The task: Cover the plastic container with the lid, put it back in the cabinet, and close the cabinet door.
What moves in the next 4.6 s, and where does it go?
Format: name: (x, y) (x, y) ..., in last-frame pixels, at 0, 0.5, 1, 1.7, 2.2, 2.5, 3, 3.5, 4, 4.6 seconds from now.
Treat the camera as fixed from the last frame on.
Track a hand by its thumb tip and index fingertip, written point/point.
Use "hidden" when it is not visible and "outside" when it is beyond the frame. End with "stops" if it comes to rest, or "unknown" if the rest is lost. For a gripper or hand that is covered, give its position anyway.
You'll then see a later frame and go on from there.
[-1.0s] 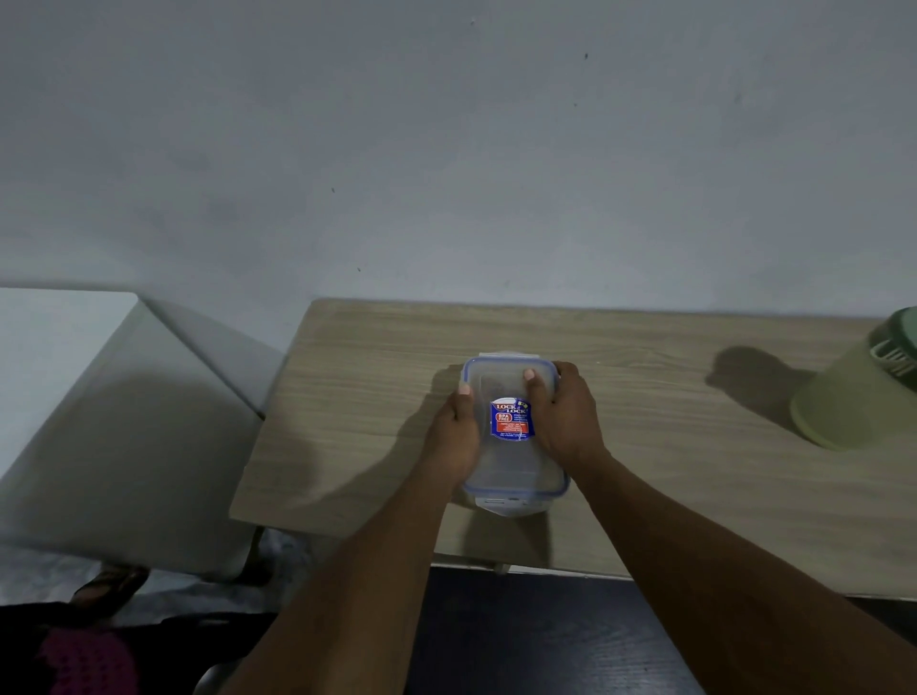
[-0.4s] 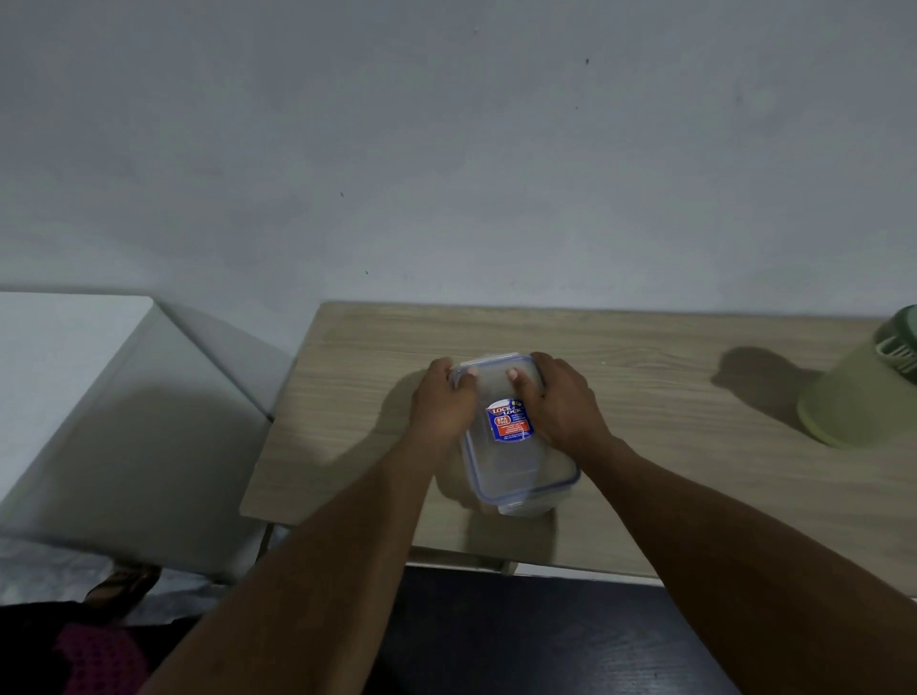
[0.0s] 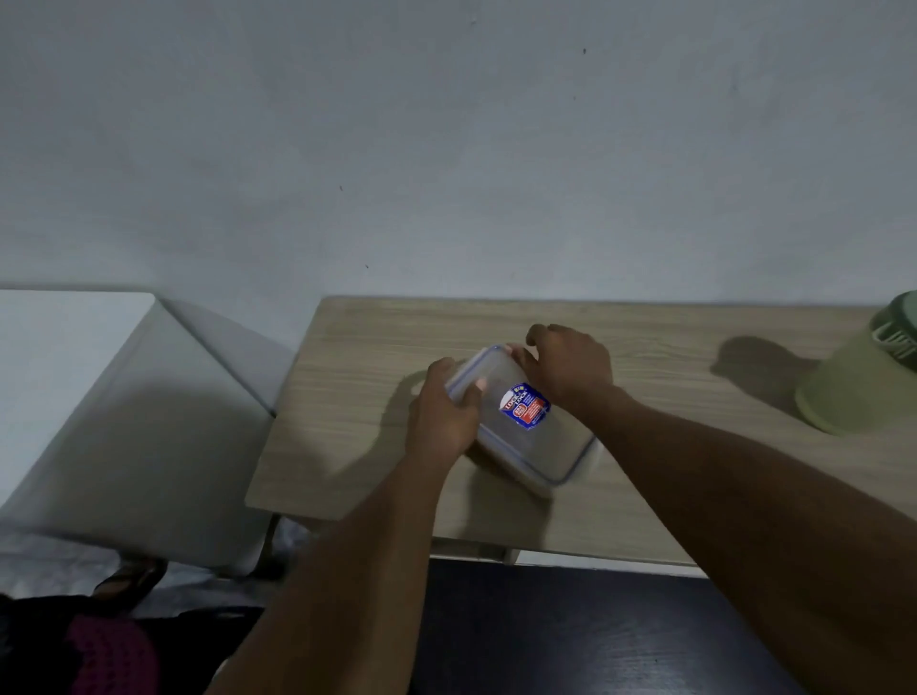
clear plastic container with blue-rimmed lid: (524, 418) (527, 417) (528, 414) (528, 413) (527, 412) (531, 415) (601, 419) outside outside outside
left hand: (482, 378)/(459, 364) (481, 390)/(456, 391) (482, 396)/(465, 420) (480, 396)/(464, 419) (475, 418)/(462, 409) (478, 420)/(475, 417) (537, 420)/(525, 430) outside/(914, 554) outside outside
right hand: (512, 341)/(535, 342) (576, 389)/(598, 384) (569, 377)/(602, 370) (572, 374)/(600, 391) (591, 403)/(599, 398) (588, 413)/(583, 410) (666, 414)/(659, 413) outside outside outside

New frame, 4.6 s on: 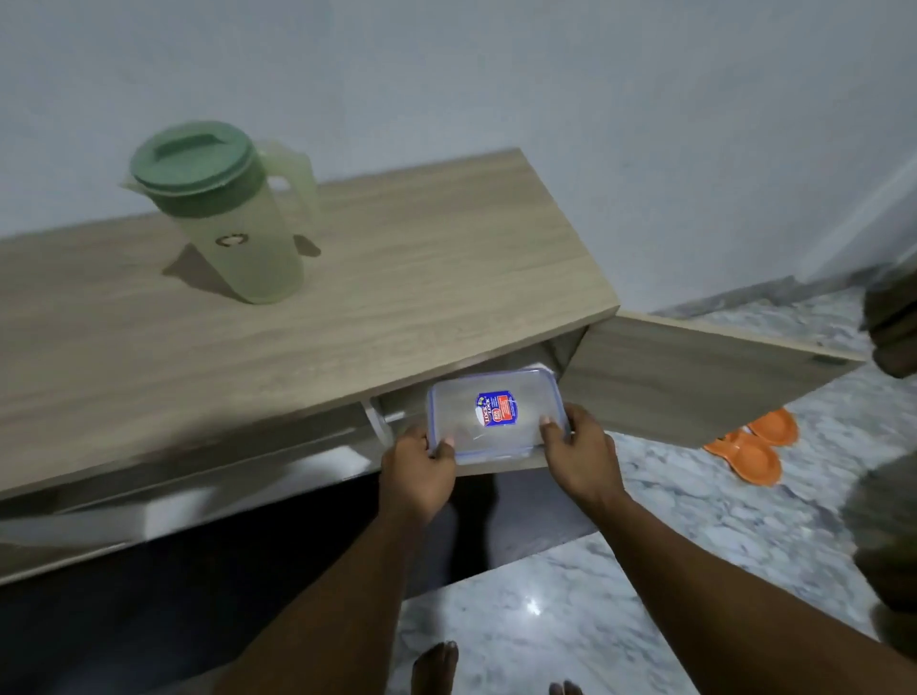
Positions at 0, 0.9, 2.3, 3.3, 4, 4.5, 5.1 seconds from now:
clear plastic container with blue-rimmed lid: (496, 417) (479, 386) (473, 371) (473, 371) (473, 371) hidden hidden
wooden cabinet door: (688, 377) (688, 377) (688, 377) (616, 436) (521, 402) (482, 376) (479, 375)
left hand: (449, 440)/(446, 436) (463, 414)/(435, 393) (595, 449)/(597, 390) (665, 442)/(711, 375) (534, 492)/(534, 441) (461, 461)/(435, 405) (452, 447)/(426, 394)
right hand: (544, 417)/(548, 415) (515, 388)/(531, 353) (654, 389)/(652, 373) (764, 429)/(797, 472) (574, 433)/(556, 398) (510, 428)/(510, 364) (496, 423)/(503, 360)

